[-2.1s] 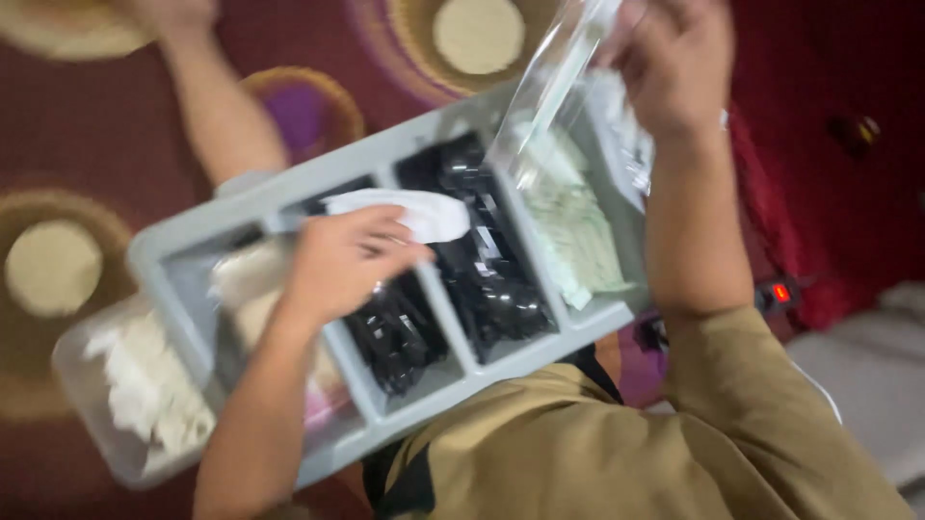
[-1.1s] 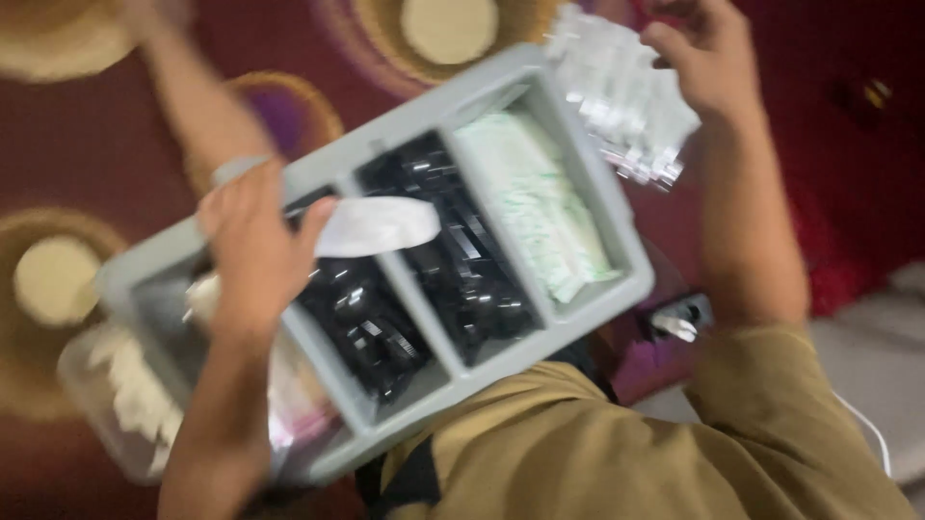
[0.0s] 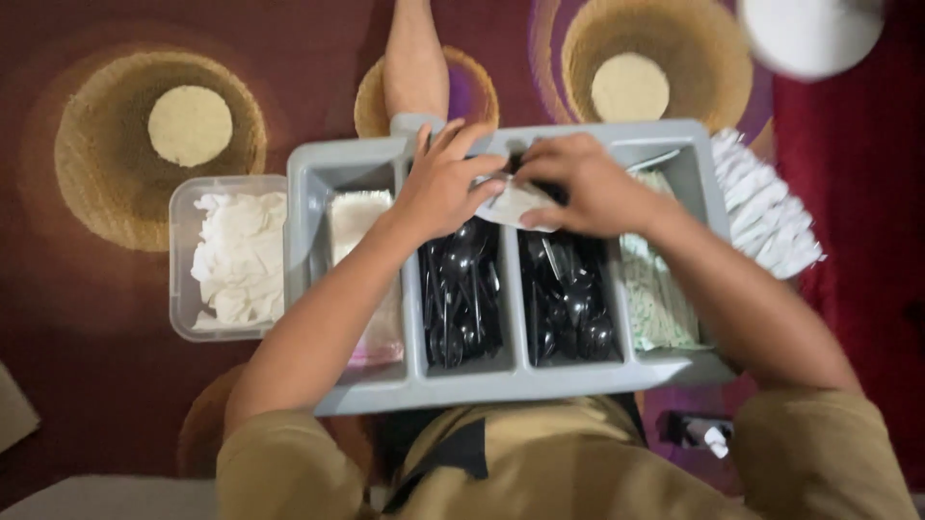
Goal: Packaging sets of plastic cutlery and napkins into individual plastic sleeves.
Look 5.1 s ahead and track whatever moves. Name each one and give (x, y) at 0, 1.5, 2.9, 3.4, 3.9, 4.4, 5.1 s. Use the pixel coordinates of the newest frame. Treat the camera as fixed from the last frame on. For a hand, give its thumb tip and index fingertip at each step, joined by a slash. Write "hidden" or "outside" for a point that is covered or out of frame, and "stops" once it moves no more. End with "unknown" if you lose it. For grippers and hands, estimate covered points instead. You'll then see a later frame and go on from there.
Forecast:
gray four-compartment cutlery tray: (509, 264) (488, 261) stops
white paper napkin: (515, 202) (526, 164) (529, 206) (515, 228) (518, 186) (494, 199) (530, 300)
left hand: (500, 183)/(509, 165) (480, 167)/(477, 172) (482, 153)/(479, 158) (500, 186)/(487, 171) (469, 126)/(456, 138) (555, 269)/(542, 256) (552, 202)/(541, 195)
right hand: (519, 230)/(515, 181) (627, 150)/(630, 154) (566, 199)/(565, 171) (560, 206)/(555, 178) (604, 173)/(590, 164) (542, 304)/(534, 272) (531, 313)/(506, 295)

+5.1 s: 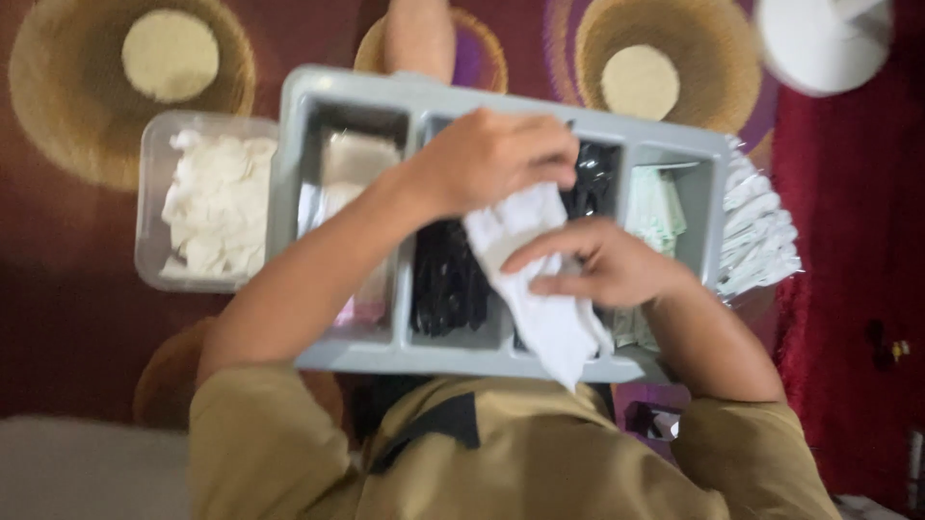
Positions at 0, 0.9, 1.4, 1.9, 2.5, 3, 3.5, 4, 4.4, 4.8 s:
white paper napkin: (535, 277) (616, 154) (606, 163) (547, 197) (560, 182) (586, 161) (590, 161) (616, 147) (584, 189) (587, 173)
black plastic fork: hidden hidden (498, 180) (546, 193) (551, 202) (576, 173) (576, 173) (574, 176) (560, 199) (552, 188)
left hand: (572, 176)/(562, 168) (481, 187)/(471, 184) (525, 129)/(543, 116) (556, 164)/(566, 143) (581, 179)/(547, 110) (556, 214)/(554, 210) (559, 211)/(559, 203) (555, 213)/(553, 203) (536, 225)/(532, 220) (529, 209)/(532, 206)
right hand: (533, 292)/(509, 271) (632, 144)/(659, 89) (647, 166)/(657, 105) (584, 192)/(589, 123) (573, 182)/(595, 122) (604, 146)/(642, 91) (619, 148)/(658, 84) (643, 145)/(683, 80) (654, 130)/(667, 112) (653, 138)/(663, 106)

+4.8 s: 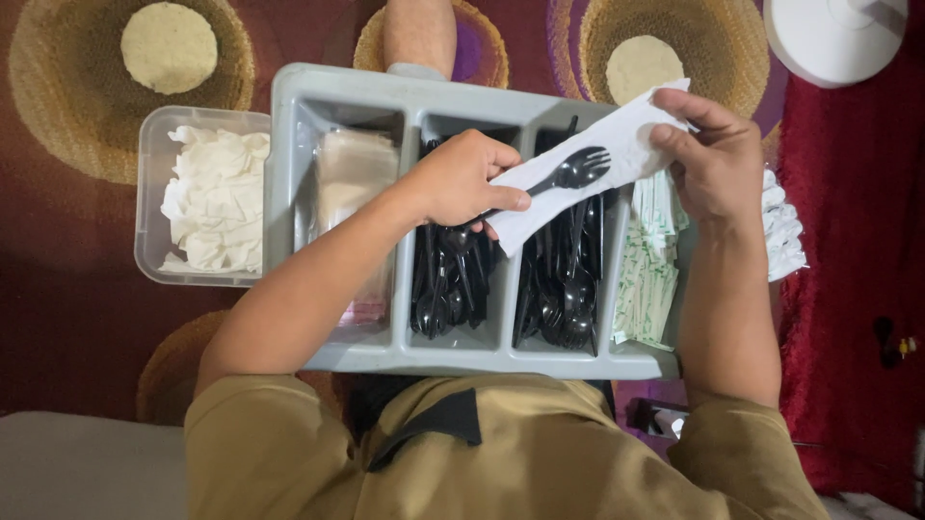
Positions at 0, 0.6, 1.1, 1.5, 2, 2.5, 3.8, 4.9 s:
white paper napkin: (585, 169) (574, 173) (566, 152) (581, 130) (589, 144) (596, 142) (567, 166) (561, 177)
black plastic fork: (549, 183) (557, 176) (547, 169) (551, 151) (561, 163) (567, 169) (556, 197) (556, 204)
left hand: (525, 205)/(529, 202) (530, 197)/(522, 200) (540, 181)/(534, 183) (549, 163)/(538, 165) (553, 178)/(550, 168) (560, 186)/(550, 174) (526, 164)/(532, 151) (513, 125)/(523, 132)
right hand: (653, 133)/(663, 100) (615, 174)/(633, 116) (573, 185)/(608, 121) (669, 168)/(667, 107) (610, 182)/(610, 126) (579, 175)/(595, 126) (568, 187)/(574, 149) (560, 201)/(558, 163)

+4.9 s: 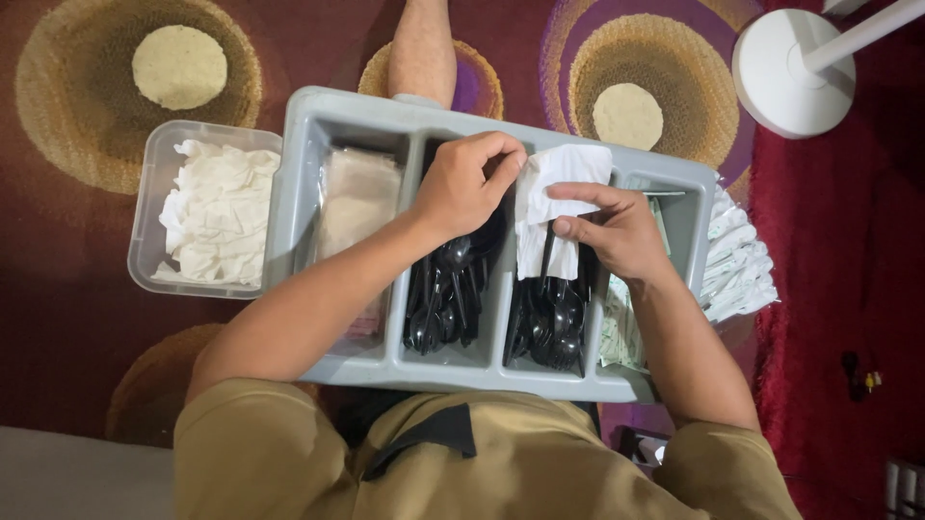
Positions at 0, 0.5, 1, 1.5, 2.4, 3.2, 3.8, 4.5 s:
white paper napkin: (556, 202) (550, 206) (554, 201) (550, 203) (551, 206) (542, 218) (537, 216) (533, 215)
black plastic fork: (551, 228) (543, 233) (547, 227) (545, 231) (535, 235) (532, 237) stops
left hand: (515, 153)/(524, 160) (515, 169)/(523, 164) (512, 153)/(523, 152) (509, 164)/(524, 153) (537, 178)/(537, 175) (527, 189)/(527, 138) (516, 185)/(519, 149) (531, 164)/(533, 163)
right hand: (555, 225)/(553, 190) (547, 234)/(544, 201) (552, 227)/(550, 196) (548, 231)/(546, 199) (538, 235)/(539, 203) (532, 242)/(533, 212) (531, 233)/(561, 160) (532, 232)/(570, 152)

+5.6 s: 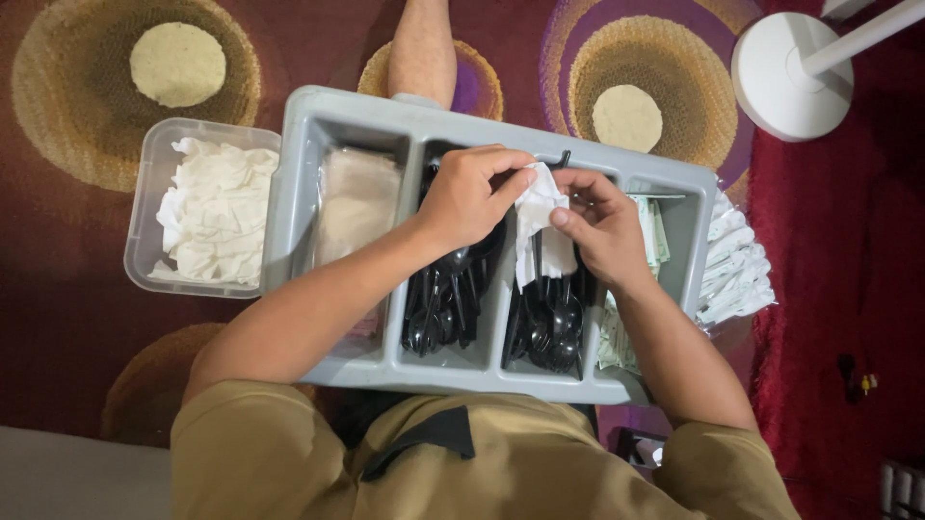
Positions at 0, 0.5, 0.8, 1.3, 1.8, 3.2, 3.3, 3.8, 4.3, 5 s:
white paper napkin: (541, 217) (534, 199) (526, 202) (528, 207) (532, 215) (584, 163) (583, 163) (583, 158) (585, 158) (590, 154)
black plastic fork: (536, 238) (527, 220) (525, 227) hidden hidden (574, 180) (573, 181) (575, 174) stops
left hand: (528, 168)/(536, 163) (513, 142)/(521, 135) (515, 147)/(523, 145) (524, 156)/(533, 151) (538, 168)/(540, 164) (544, 220)/(547, 219) (544, 222)/(546, 221) (545, 219)/(546, 225) (543, 213)/(545, 191) (543, 213)/(546, 202)
right hand: (551, 213)/(558, 174) (555, 213)/(562, 195) (534, 234)/(533, 212) (533, 229)/(529, 218) (529, 237)/(532, 195) (579, 188)/(605, 140) (579, 186)/(603, 141) (561, 196)/(602, 139) (559, 200)/(610, 137) (562, 195)/(613, 139)

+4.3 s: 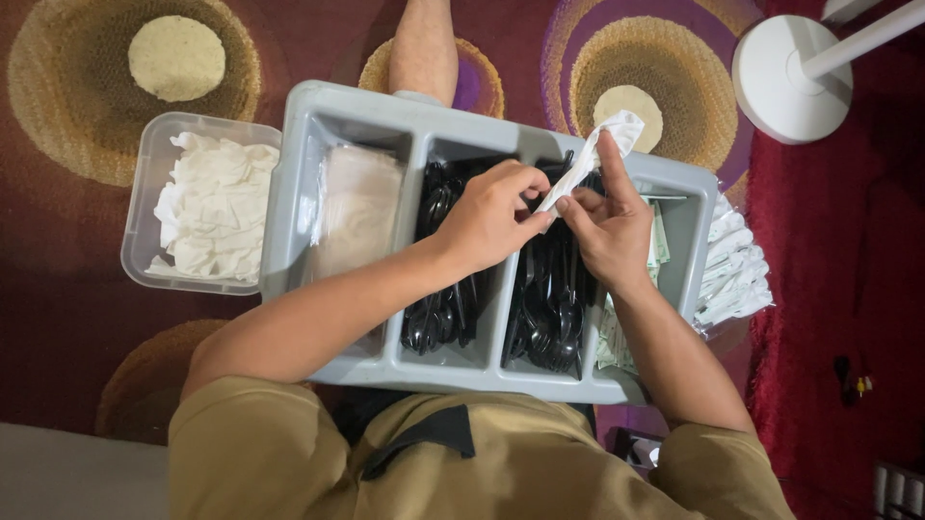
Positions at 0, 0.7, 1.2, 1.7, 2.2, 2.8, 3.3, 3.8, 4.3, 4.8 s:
white paper napkin: (587, 159) (592, 155) (598, 151) (608, 152) (616, 153) (611, 154) (640, 146) (641, 136) (658, 128) (651, 132)
black plastic fork: (578, 172) (581, 170) (586, 166) (594, 168) (602, 166) (597, 169) (625, 160) (628, 149) (646, 140) (641, 144)
left hand: (545, 213)/(547, 191) (545, 214)/(547, 202) (546, 215)/(548, 208) (558, 219)/(551, 193) (554, 222)/(551, 200) (553, 218)/(552, 212) (512, 157)/(505, 135) (469, 133)/(467, 101) (494, 218)/(486, 204) (483, 209)/(480, 206)
right hand: (560, 200)/(612, 138) (563, 196)/(615, 140) (561, 197)/(620, 134) (564, 195)/(636, 131) (570, 193)/(645, 132) (563, 196)/(641, 132) (593, 181)/(673, 122) (592, 175)/(665, 114) (612, 161)/(688, 103) (605, 166)/(678, 108)

